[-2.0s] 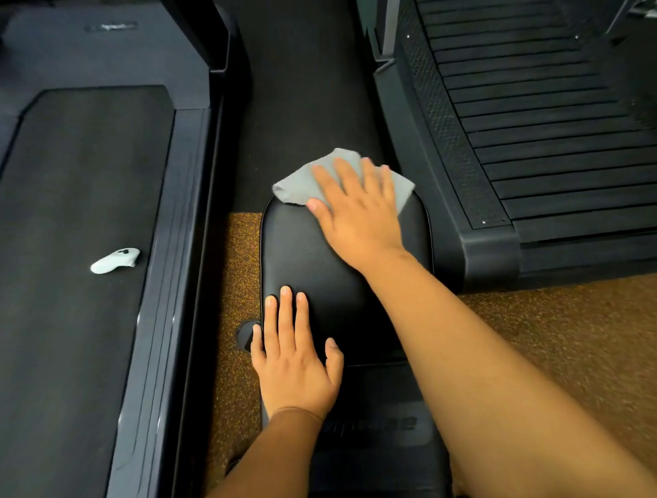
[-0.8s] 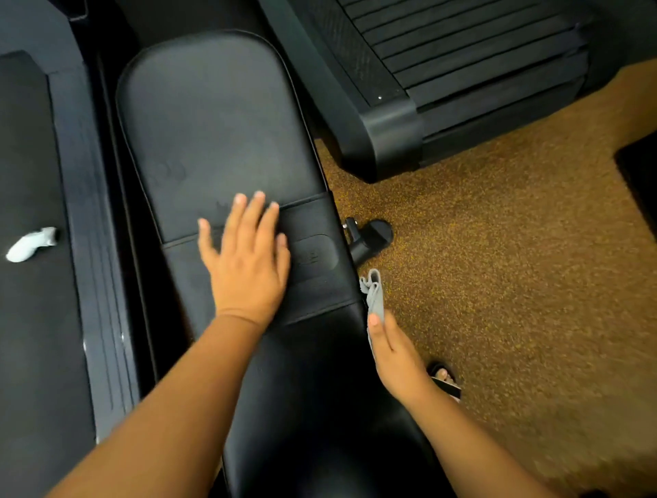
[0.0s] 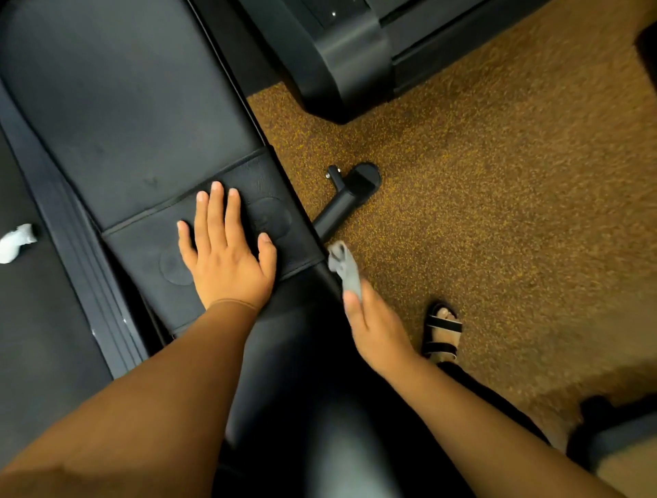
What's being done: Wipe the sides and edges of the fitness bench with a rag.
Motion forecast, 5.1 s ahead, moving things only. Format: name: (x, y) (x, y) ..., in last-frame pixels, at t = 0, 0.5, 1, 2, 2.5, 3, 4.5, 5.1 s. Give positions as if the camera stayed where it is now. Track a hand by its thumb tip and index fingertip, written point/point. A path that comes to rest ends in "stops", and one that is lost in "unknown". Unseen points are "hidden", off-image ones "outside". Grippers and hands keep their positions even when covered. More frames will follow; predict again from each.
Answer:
light gray rag: (349, 276) (400, 354) (343, 270) (375, 321) (305, 243) (174, 315) (122, 230) (112, 204)
left hand: (258, 232)/(225, 191) (259, 232)/(225, 191) (260, 233)/(225, 191) (259, 233)/(226, 192) (260, 233)/(226, 194) (143, 289)/(173, 283) (83, 206)/(119, 222) (76, 176)/(115, 193)
right hand: (343, 288)/(344, 272) (392, 365)/(390, 335) (343, 292)/(348, 280) (370, 338)/(377, 321) (317, 263)/(325, 232) (204, 347)/(159, 306) (176, 141)/(174, 86) (179, 142)/(174, 85)

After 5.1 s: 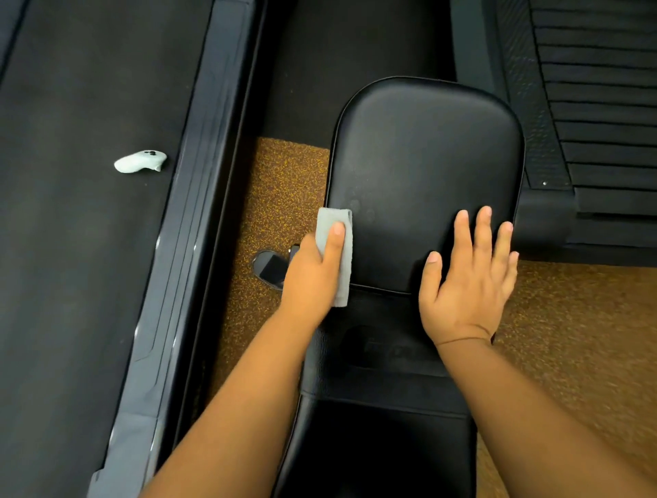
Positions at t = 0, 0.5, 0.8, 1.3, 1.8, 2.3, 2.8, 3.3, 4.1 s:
light gray rag: (335, 255) (348, 191) (361, 223) (319, 234) (438, 363) (439, 292) (357, 400) (294, 417) (280, 494)
left hand: (337, 224)/(333, 239) (404, 213)/(365, 165) (390, 222)/(325, 178) (331, 215)/(310, 214) (448, 378)/(424, 308) (325, 402)/(300, 352) (258, 405)/(269, 390) (234, 447)/(252, 433) (226, 446)/(243, 446)
right hand: (438, 254)/(469, 214) (438, 255)/(469, 214) (437, 256)/(467, 215) (436, 255)/(465, 216) (523, 304)/(520, 272) (414, 287)/(443, 245) (322, 416)/(331, 361) (263, 436)/(289, 422) outside/(268, 497)

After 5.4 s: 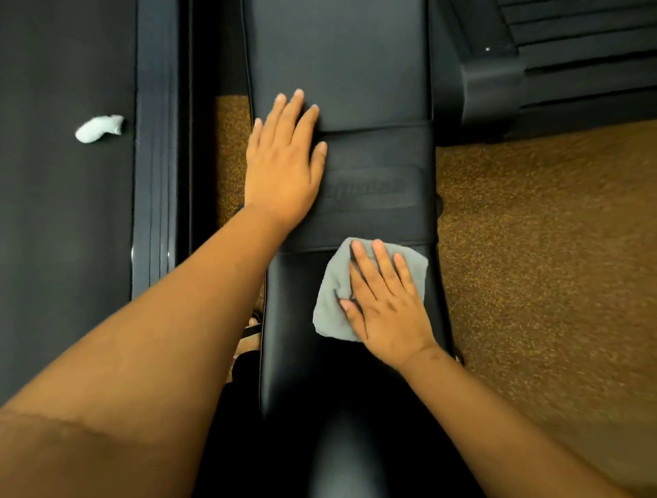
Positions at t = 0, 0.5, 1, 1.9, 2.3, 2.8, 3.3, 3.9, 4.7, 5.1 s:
light gray rag: (368, 289) (383, 143) (386, 151) (380, 150) (380, 152) (427, 300) (422, 266) (439, 364) (443, 439) outside
left hand: (321, 146)/(311, 112) (320, 149)/(309, 111) (322, 150)/(312, 113) (320, 152)/(311, 115) (318, 154)/(311, 116) (319, 158)/(312, 114) (321, 159)/(317, 113) (396, 367)/(412, 346) (401, 368)/(417, 347) (401, 369)/(417, 348)
right hand: (349, 295)/(354, 254) (359, 140)/(383, 99) (355, 148)/(381, 106) (356, 145)/(381, 104) (354, 149)/(379, 109) (436, 297)/(437, 311) (436, 261)/(438, 272) (447, 355)/(454, 357) (448, 435)/(461, 430) outside

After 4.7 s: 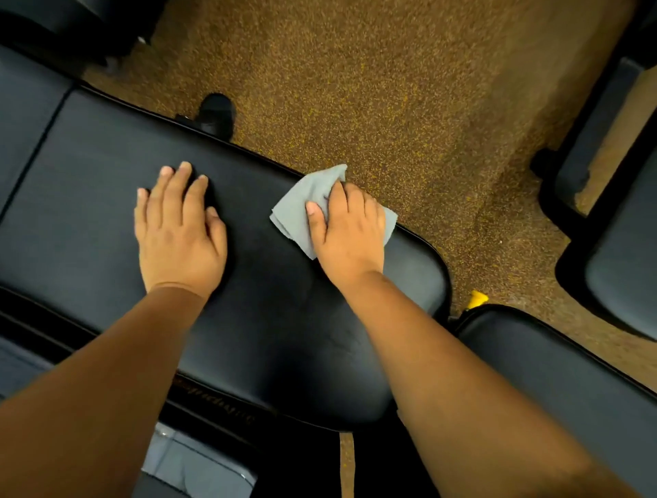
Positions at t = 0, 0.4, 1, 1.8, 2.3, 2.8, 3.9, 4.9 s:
light gray rag: (326, 213) (409, 280) (361, 258) (292, 338) (220, 336) (281, 296) (120, 246) (180, 349)
left hand: (203, 207)/(193, 178) (203, 207)/(194, 178) (202, 207)/(191, 177) (194, 229)/(199, 208) (106, 320)/(34, 317) (97, 323)/(58, 304) (99, 320)/(65, 304) (108, 383)/(122, 366)
right hand: (314, 203)/(336, 191) (398, 274)/(430, 266) (342, 251)/(379, 229) (267, 342)/(296, 301) (186, 360)/(211, 294) (242, 299)/(298, 256) (85, 268)/(106, 211) (181, 387)/(156, 360)

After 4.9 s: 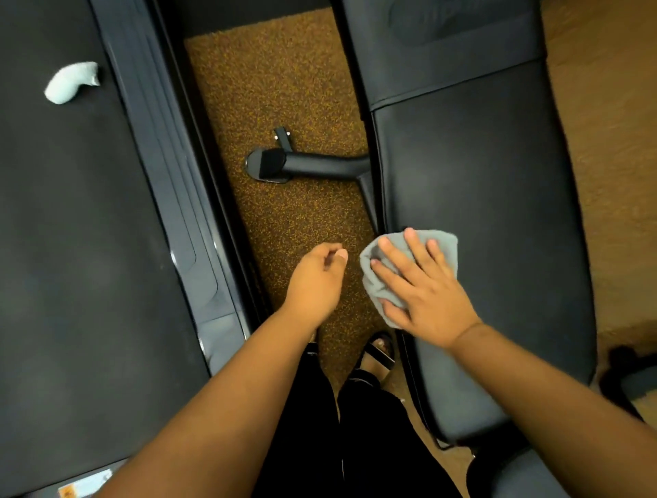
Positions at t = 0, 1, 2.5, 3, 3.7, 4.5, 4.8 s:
light gray rag: (409, 274) (402, 266) (571, 343) (527, 475) (536, 464) outside (633, 489)
left hand: (342, 250)/(342, 245) (343, 285)/(342, 268) (546, 381)/(549, 357) (559, 412)/(563, 390) (540, 422)/(547, 406) outside/(629, 475) outside/(622, 474)
right hand: (382, 298)/(375, 264) (383, 284)/(379, 249) (582, 341)/(598, 327) (508, 471)/(508, 451) (518, 458)/(544, 436) outside outside

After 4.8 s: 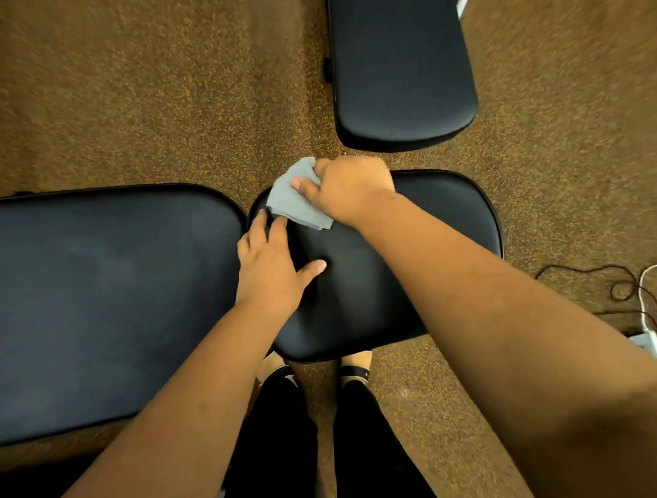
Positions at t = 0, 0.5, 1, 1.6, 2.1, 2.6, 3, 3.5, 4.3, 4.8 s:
light gray rag: (307, 195) (456, 217) (446, 193) (465, 229) (378, 260) (330, 217) (322, 329) (348, 300) (352, 284) (358, 273)
left hand: (321, 258)/(279, 211) (319, 258)/(279, 208) (320, 258)/(278, 209) (319, 256)/(278, 207) (306, 265)/(276, 220) (257, 294)/(240, 267) (235, 303)/(228, 277) (319, 302)/(296, 260) (318, 283)/(305, 263) (331, 261)/(316, 261)
right hand: (297, 176)/(322, 162) (450, 218)/(488, 193) (447, 188)/(470, 193) (459, 225)/(498, 217) (359, 277)/(363, 229) (312, 226)/(324, 180) (315, 348)/(299, 307) (363, 285)/(378, 240) (364, 252)/(371, 243) (384, 240)/(392, 235)

